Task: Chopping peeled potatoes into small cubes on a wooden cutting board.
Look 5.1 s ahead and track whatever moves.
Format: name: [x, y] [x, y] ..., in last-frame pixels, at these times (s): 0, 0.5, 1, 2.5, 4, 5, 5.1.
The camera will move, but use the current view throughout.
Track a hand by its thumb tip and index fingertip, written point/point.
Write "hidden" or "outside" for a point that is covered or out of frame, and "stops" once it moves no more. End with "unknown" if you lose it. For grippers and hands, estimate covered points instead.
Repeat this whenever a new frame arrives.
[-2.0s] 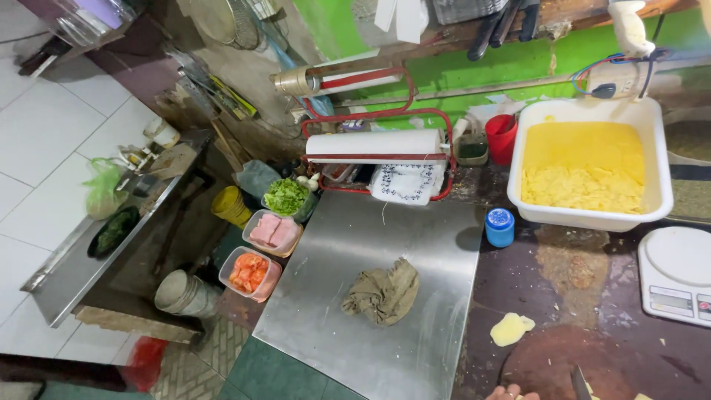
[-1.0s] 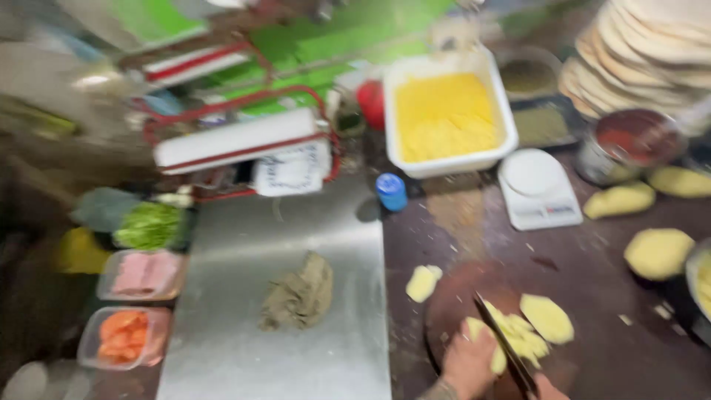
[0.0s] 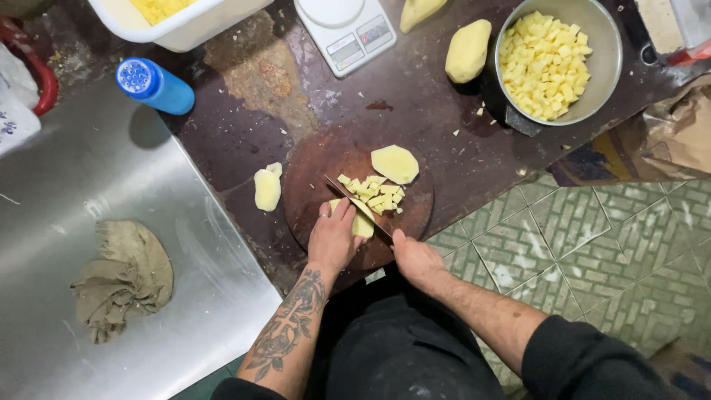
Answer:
kitchen knife: [363, 210] [365, 221] [354, 219] [349, 230] [363, 229] [349, 237] [344, 234]
thick peeled potato piece: [353, 219] [356, 221] [354, 221] [352, 223] [346, 228] stops
left hand: [363, 244]/[355, 211] [363, 247]/[352, 215] [358, 245]/[346, 217] [346, 245]/[339, 228] [351, 242]/[344, 219] [343, 253]/[334, 230] [341, 253]/[332, 230]
right hand: [397, 248]/[404, 250] [398, 260]/[407, 262] [394, 260]/[401, 260] [386, 264]/[393, 266] [396, 263]/[403, 266] [384, 264]/[390, 273] [379, 262]/[384, 264]

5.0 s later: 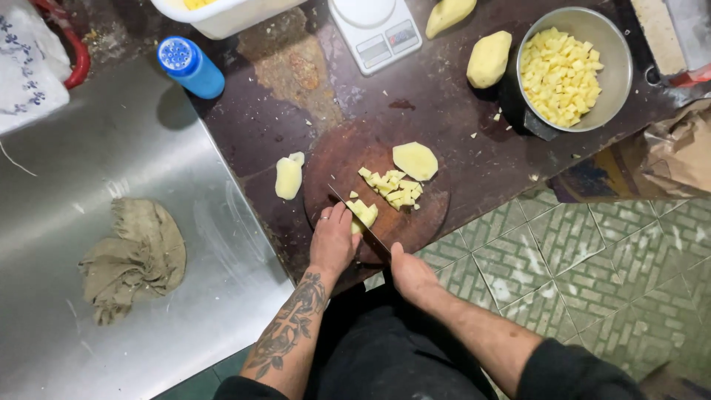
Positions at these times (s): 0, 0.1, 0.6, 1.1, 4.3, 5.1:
kitchen knife: [363, 226] [359, 222] [350, 216] [353, 227] [344, 218] [378, 196]
thick peeled potato piece: [360, 216] [360, 217] [355, 211] [356, 217] [379, 180] [379, 180]
flat oval potato slice: [414, 161] [414, 161] [414, 161] [414, 161] [426, 137] [369, 204]
left hand: [359, 239]/[352, 215] [358, 239]/[350, 215] [353, 242]/[344, 218] [354, 243]/[346, 218] [417, 150]/[418, 147] [374, 215]/[355, 197]
right hand: [397, 253]/[401, 264] [393, 251]/[397, 254] [387, 250]/[391, 255] [389, 254]/[395, 256] [415, 242]/[417, 242] [427, 218]/[424, 208]

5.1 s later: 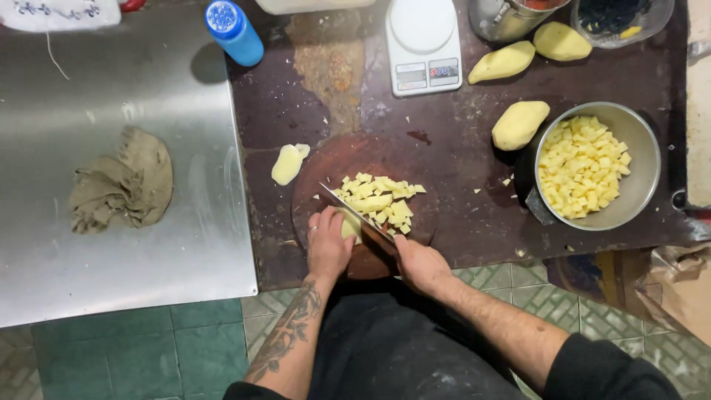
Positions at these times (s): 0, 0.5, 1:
kitchen knife: [362, 219] [356, 225] [350, 228]
left hand: [351, 235]/[340, 212] [350, 244]/[344, 223] [346, 245]/[339, 231]
right hand: [400, 258]/[401, 246] [392, 254]/[395, 253] [384, 256]/[389, 258]

